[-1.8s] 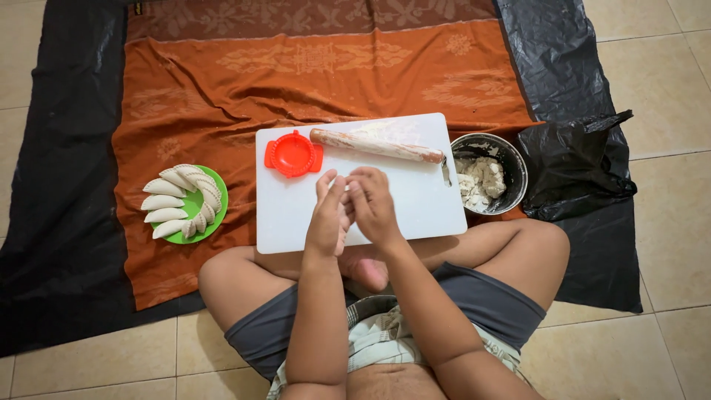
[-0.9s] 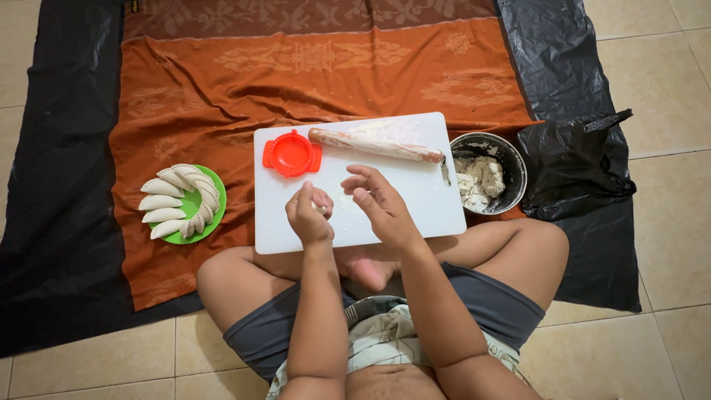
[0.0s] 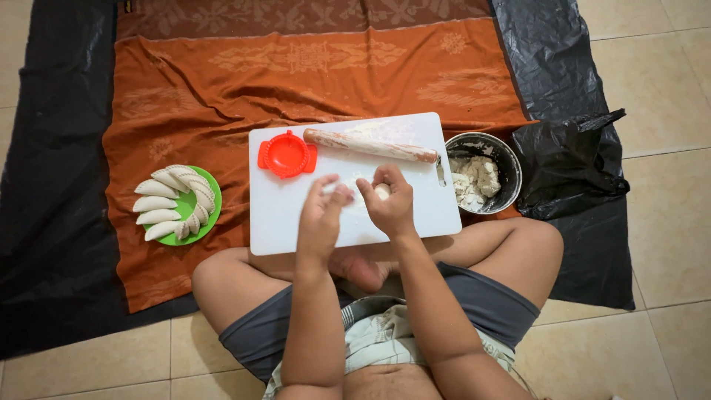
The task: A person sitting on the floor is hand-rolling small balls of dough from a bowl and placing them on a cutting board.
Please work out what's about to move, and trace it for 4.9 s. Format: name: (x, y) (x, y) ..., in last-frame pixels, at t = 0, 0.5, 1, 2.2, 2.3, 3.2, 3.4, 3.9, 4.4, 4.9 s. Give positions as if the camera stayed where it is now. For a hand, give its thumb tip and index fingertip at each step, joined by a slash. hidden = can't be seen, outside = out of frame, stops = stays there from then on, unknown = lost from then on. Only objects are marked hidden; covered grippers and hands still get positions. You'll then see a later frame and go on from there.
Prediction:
small white dough ball: (382, 192) (303, 193) (317, 204) (320, 196) (321, 196) (384, 190) (369, 194) (330, 205) (361, 201) (391, 197)
left hand: (342, 189)/(337, 176) (310, 179)/(310, 170) (295, 172)/(314, 190) (323, 172)/(334, 189) (332, 174)/(336, 197) (378, 186)/(372, 168) (335, 179)/(340, 170) (298, 181)/(341, 206) (330, 185)/(353, 168) (330, 204)/(338, 164)
right hand: (359, 181)/(374, 186) (338, 200)/(339, 160) (328, 201)/(335, 170) (383, 174)/(362, 167) (382, 170)/(365, 165) (405, 163)/(387, 167) (373, 174)/(360, 150) (358, 201)/(340, 167) (383, 183)/(360, 174) (373, 183)/(378, 189)

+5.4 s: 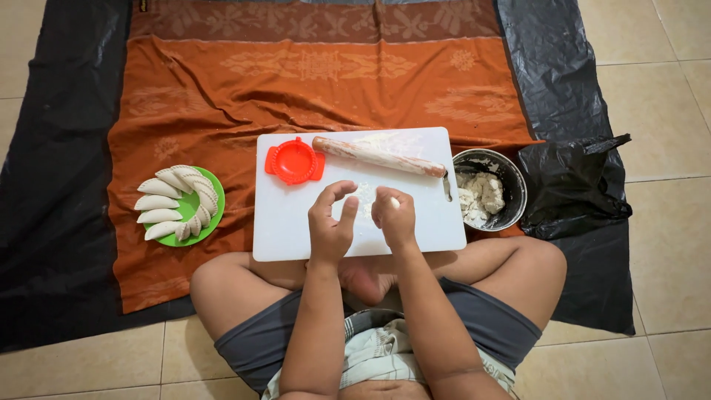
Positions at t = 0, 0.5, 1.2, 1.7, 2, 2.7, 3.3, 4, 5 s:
small white dough ball: (394, 203) (362, 212) (314, 225) (314, 216) (314, 212) (314, 202) (352, 199) (394, 196) (336, 212)
left hand: (354, 198)/(353, 184) (303, 185)/(322, 188) (285, 190)/(311, 220) (316, 186)/(320, 182) (329, 185)/(318, 175) (322, 182)/(330, 195) (337, 182)/(340, 183) (351, 181)/(355, 183) (321, 183)/(338, 209)
right hand: (380, 185)/(380, 218) (490, 182)/(439, 140) (387, 177)/(377, 172) (356, 194)/(342, 187) (367, 191)/(365, 202) (357, 205)/(343, 184) (358, 195)/(346, 191) (377, 182)/(392, 189) (351, 203)/(345, 185)

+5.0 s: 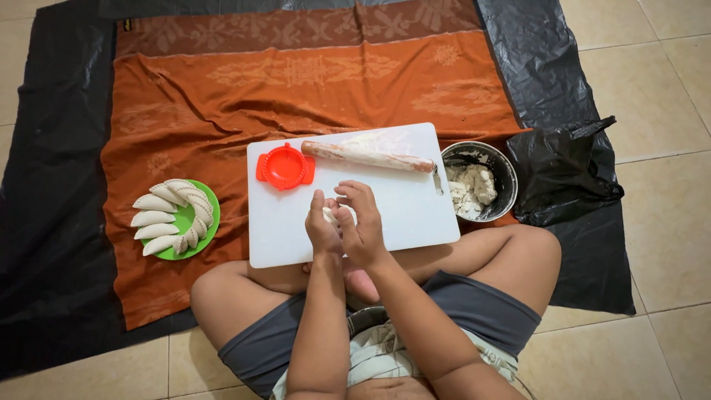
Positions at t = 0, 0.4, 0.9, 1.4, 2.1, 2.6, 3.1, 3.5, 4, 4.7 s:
small white dough ball: (329, 217) (343, 216) (359, 214) (375, 213) (332, 216) (353, 213) (372, 211) (329, 211) (344, 201) hidden
left hand: (312, 189)/(331, 214) (332, 187)/(344, 195) (348, 198)/(353, 190) (356, 204)/(352, 189) (326, 192)/(333, 203) (336, 192)/(338, 186) (360, 201)/(356, 185) (313, 191)/(327, 199) (331, 188)/(341, 189) (359, 195)/(348, 185)
right hand: (341, 206)/(334, 189) (346, 201)/(341, 204) (354, 197)/(362, 201) (384, 177)/(372, 184) (368, 184)/(354, 184) (354, 191)/(347, 207) (389, 175)/(373, 177) (369, 189)/(350, 188) (348, 200)/(338, 192) (373, 177)/(360, 173)

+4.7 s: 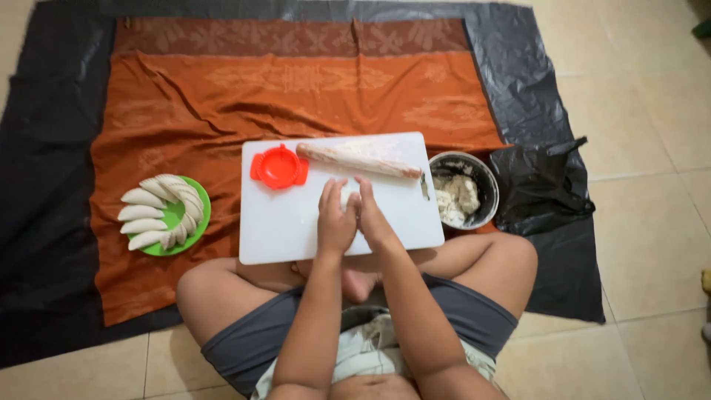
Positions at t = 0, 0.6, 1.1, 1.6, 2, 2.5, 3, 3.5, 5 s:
small white dough ball: hidden hidden hidden (380, 204) (349, 197) (355, 202) (362, 206) hidden (387, 208)
left hand: (356, 195)/(345, 186) (320, 190)/(336, 212) (356, 189)/(349, 177) (358, 196)/(351, 189) (361, 193)/(353, 180) (336, 185)/(341, 213) (354, 192)/(365, 198) (344, 198)/(342, 185) (349, 198)/(352, 195)
right hand: (370, 179)/(357, 177) (336, 205)/(330, 186) (380, 188)/(370, 178) (358, 196)/(373, 188) (371, 179)/(363, 170) (352, 204)/(346, 185) (367, 194)/(361, 203) (362, 190)/(356, 178) (373, 192)/(376, 200)

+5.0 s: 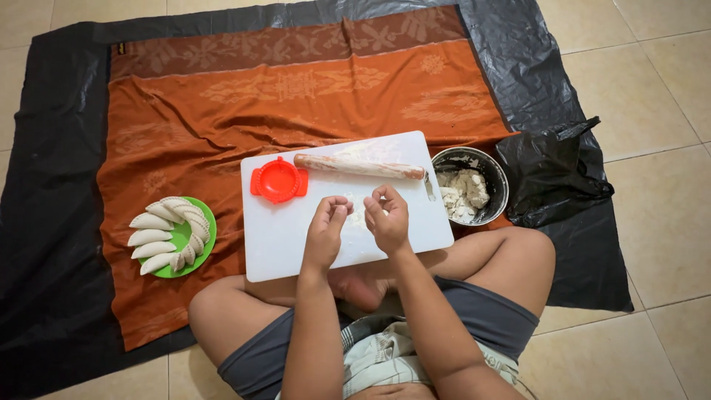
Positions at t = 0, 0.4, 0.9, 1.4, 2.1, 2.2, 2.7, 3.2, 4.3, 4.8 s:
small white dough ball: (384, 212) (313, 209) hidden hidden (341, 206) (321, 213) (330, 222) hidden (325, 227) (364, 211)
left hand: (344, 205)/(348, 201) (328, 203)/(319, 196) (315, 203)/(323, 234) (342, 200)/(343, 190) (358, 204)/(338, 191) (336, 200)/(332, 200) (304, 201)/(337, 223) (348, 205)/(341, 186) (313, 199)/(327, 223) (323, 196)/(332, 185)
right hand: (368, 197)/(373, 204) (349, 198)/(337, 178) (353, 204)/(344, 204) (373, 189)/(359, 194) (367, 190)/(351, 184) (373, 186)/(347, 181) (360, 217)/(328, 192) (365, 192)/(350, 203) (336, 222)/(330, 197) (373, 197)/(354, 198)

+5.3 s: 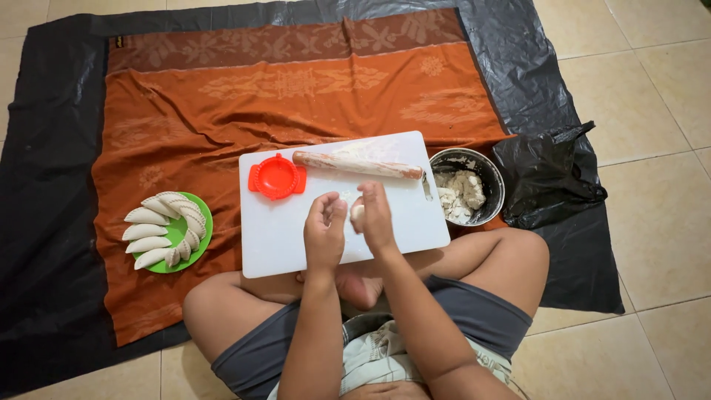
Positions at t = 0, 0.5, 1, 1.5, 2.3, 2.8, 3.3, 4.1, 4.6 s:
small white dough ball: (358, 216) (295, 226) (336, 207) (371, 210) (314, 220) hidden hidden hidden (365, 214)
left hand: (345, 202)/(339, 194) (279, 201)/(299, 221) (321, 196)/(334, 198) (348, 207)/(349, 209) (329, 199)/(330, 225) (336, 193)/(349, 190) (353, 199)/(347, 192) (310, 199)/(325, 203) (338, 201)/(338, 188)
right hand: (372, 185)/(359, 190) (314, 228)/(317, 203) (339, 211)/(327, 196) (353, 201)/(363, 196) (360, 193)/(355, 193) (375, 187)/(359, 199) (369, 182)/(348, 183) (334, 212)/(319, 209) (378, 182)/(361, 190)

